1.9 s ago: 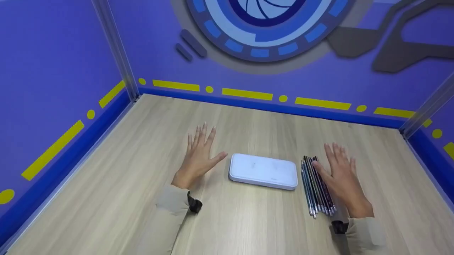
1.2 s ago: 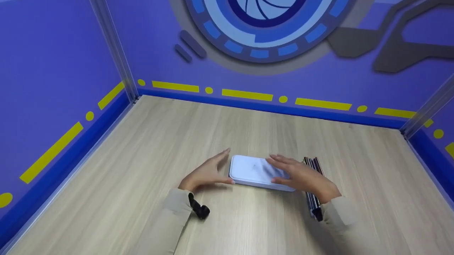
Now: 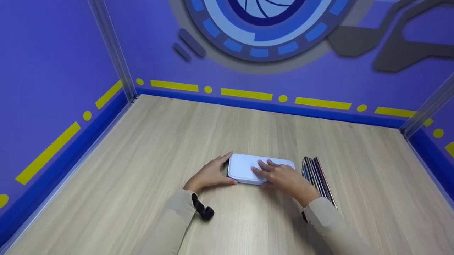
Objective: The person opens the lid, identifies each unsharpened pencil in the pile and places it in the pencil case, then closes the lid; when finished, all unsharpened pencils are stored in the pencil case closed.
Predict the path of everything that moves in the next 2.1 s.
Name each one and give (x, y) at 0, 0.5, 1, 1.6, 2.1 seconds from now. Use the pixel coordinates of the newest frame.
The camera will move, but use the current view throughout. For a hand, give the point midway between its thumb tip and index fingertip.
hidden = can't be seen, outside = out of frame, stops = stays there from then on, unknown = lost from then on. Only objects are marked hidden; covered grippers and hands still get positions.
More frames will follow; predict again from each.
right hand: (259, 180) (260, 180) (261, 178) (269, 167) (283, 160)

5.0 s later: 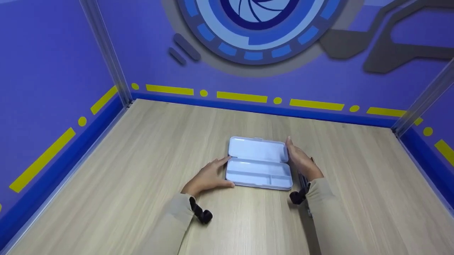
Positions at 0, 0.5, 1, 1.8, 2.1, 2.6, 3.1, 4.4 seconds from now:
red striped pencil: hidden hidden hidden (323, 185) (323, 185) (323, 184) (324, 180) (302, 155)
right hand: (290, 142) (292, 140) (296, 142) (317, 168) (322, 178) (323, 182) (323, 179) (306, 160)

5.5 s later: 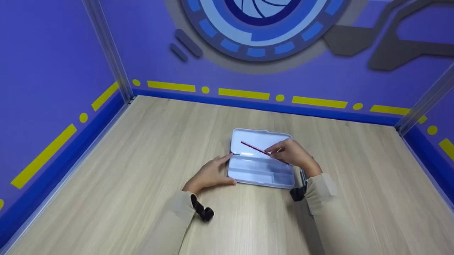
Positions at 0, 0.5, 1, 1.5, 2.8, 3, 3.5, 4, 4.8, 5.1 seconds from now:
red striped pencil: (268, 154) (260, 158) (259, 159) stops
right hand: (271, 157) (265, 162) (263, 164) (263, 165) (292, 159) (300, 160) (315, 166) (321, 176) (323, 184) (323, 184)

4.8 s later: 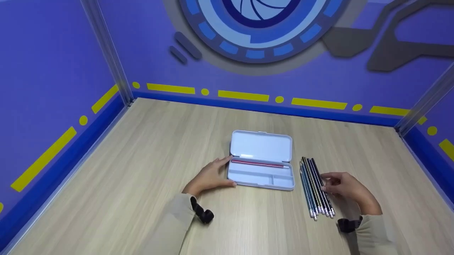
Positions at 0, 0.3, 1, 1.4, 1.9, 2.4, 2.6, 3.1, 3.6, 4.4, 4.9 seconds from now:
black striped pencil: (323, 186) (324, 186) (327, 186) (329, 188) (329, 187) (324, 173) (319, 166) (298, 157) (275, 155) (263, 160) (260, 163)
right hand: (323, 185) (323, 185) (327, 187) (328, 188) (327, 187) (325, 175) (321, 168) (300, 159) (279, 159) (266, 165) (264, 167)

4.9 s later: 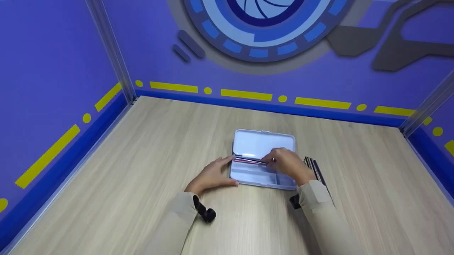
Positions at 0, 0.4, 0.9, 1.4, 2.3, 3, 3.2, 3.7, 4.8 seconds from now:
dark blue pencil: (326, 188) (326, 188) (326, 188) (326, 188) (326, 188) (327, 188) (328, 186) (327, 182) (301, 158)
right hand: (267, 166) (268, 167) (273, 165) (291, 163) (327, 181) (329, 191) (330, 189) (328, 186) (306, 164)

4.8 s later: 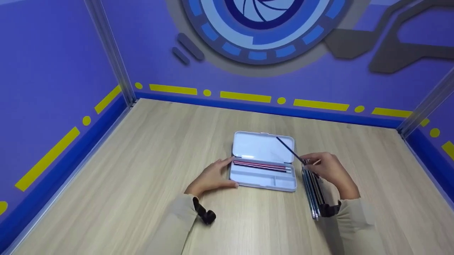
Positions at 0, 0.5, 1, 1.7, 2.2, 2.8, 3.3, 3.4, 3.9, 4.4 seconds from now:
dark blue pencil: (300, 159) (281, 159) (268, 160) (262, 165) (262, 168) stops
right hand: (305, 165) (288, 165) (275, 166) (271, 170) (272, 170) (276, 170) (292, 166) (297, 167) (315, 173) (321, 186)

